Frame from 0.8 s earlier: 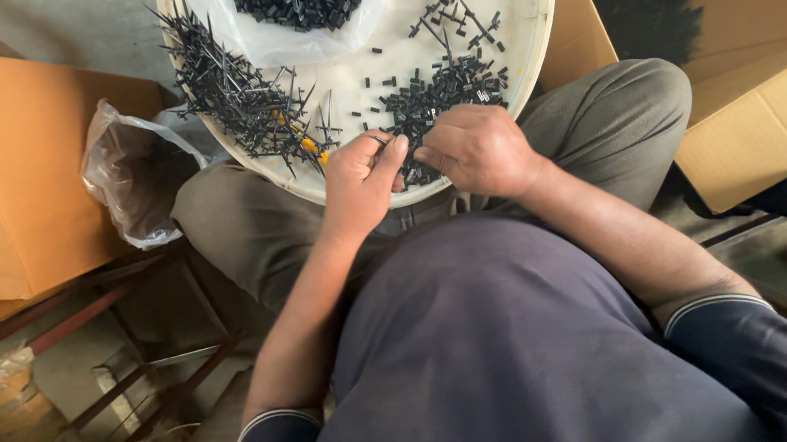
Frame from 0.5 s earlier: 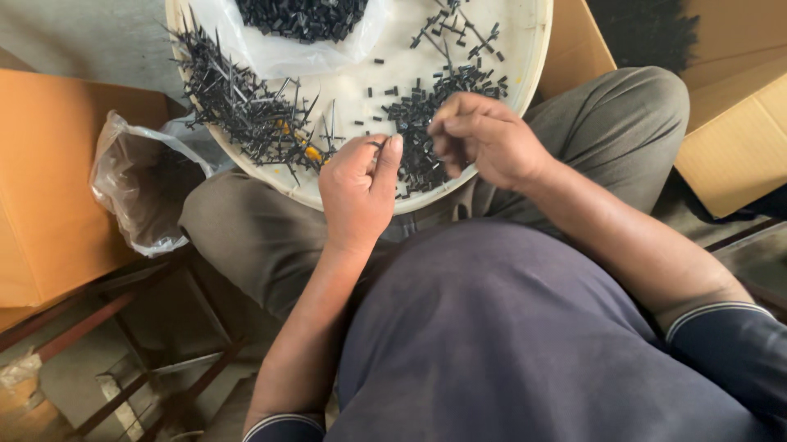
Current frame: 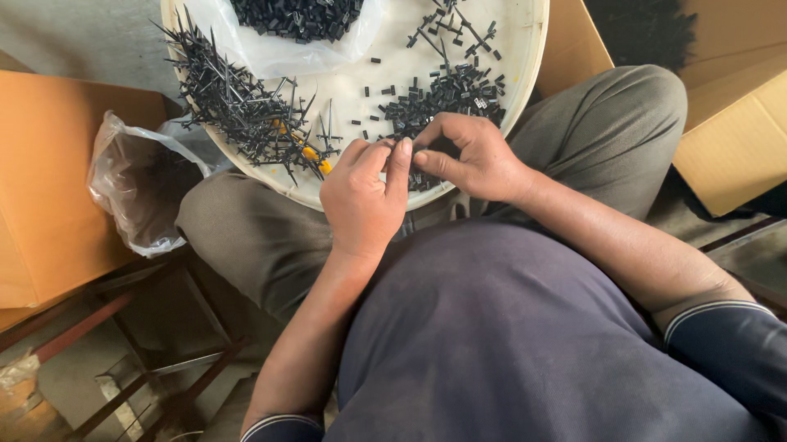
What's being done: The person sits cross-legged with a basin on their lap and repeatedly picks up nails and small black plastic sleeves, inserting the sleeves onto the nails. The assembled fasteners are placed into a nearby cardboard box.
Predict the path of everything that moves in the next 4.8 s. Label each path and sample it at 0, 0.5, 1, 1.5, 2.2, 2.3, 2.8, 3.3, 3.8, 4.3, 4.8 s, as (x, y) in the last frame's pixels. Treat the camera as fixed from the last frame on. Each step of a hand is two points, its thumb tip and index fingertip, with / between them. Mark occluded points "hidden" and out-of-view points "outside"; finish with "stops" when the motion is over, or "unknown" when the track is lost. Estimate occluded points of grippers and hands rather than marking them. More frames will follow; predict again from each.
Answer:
black nail with sleeves: (398, 146) (391, 166) (408, 164) (460, 77) hidden hidden hidden hidden hidden hidden hidden
black nail with sleeves: hidden hidden hidden hidden (419, 141) (412, 138) (394, 148) (407, 152) (420, 157) (383, 145) (408, 160)
left hand: (406, 144)/(395, 154) (413, 161)/(402, 167) (408, 162)/(398, 168) (336, 146)/(312, 134) (410, 143)/(401, 132) (411, 145)/(403, 133) (398, 151)/(397, 149) (424, 165)/(417, 159) (415, 164)/(408, 155) (397, 146)/(402, 157) (411, 156)/(406, 167)
right hand: (418, 159)/(422, 149) (438, 107)/(438, 129) (412, 176)/(420, 174) (488, 81)/(480, 82) (428, 153)/(440, 147) (425, 145)/(435, 143) (429, 142)/(428, 136) (440, 96)/(443, 123) (430, 163)/(440, 162) (443, 124)/(444, 133) (422, 152)/(435, 160)

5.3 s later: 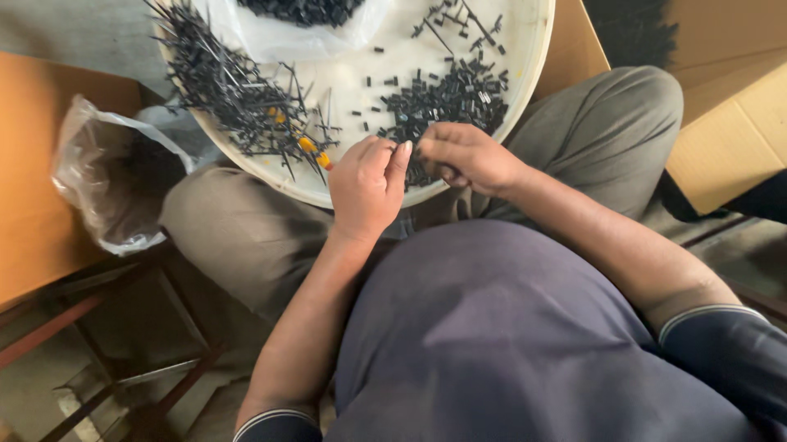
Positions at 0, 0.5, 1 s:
black nail with sleeves: (412, 146) (406, 174) (440, 48)
left hand: (408, 147)/(395, 159) (400, 149)/(394, 168) (313, 126)/(260, 110)
right hand: (429, 146)/(429, 160) (413, 173)/(424, 169) (447, 65)/(447, 67)

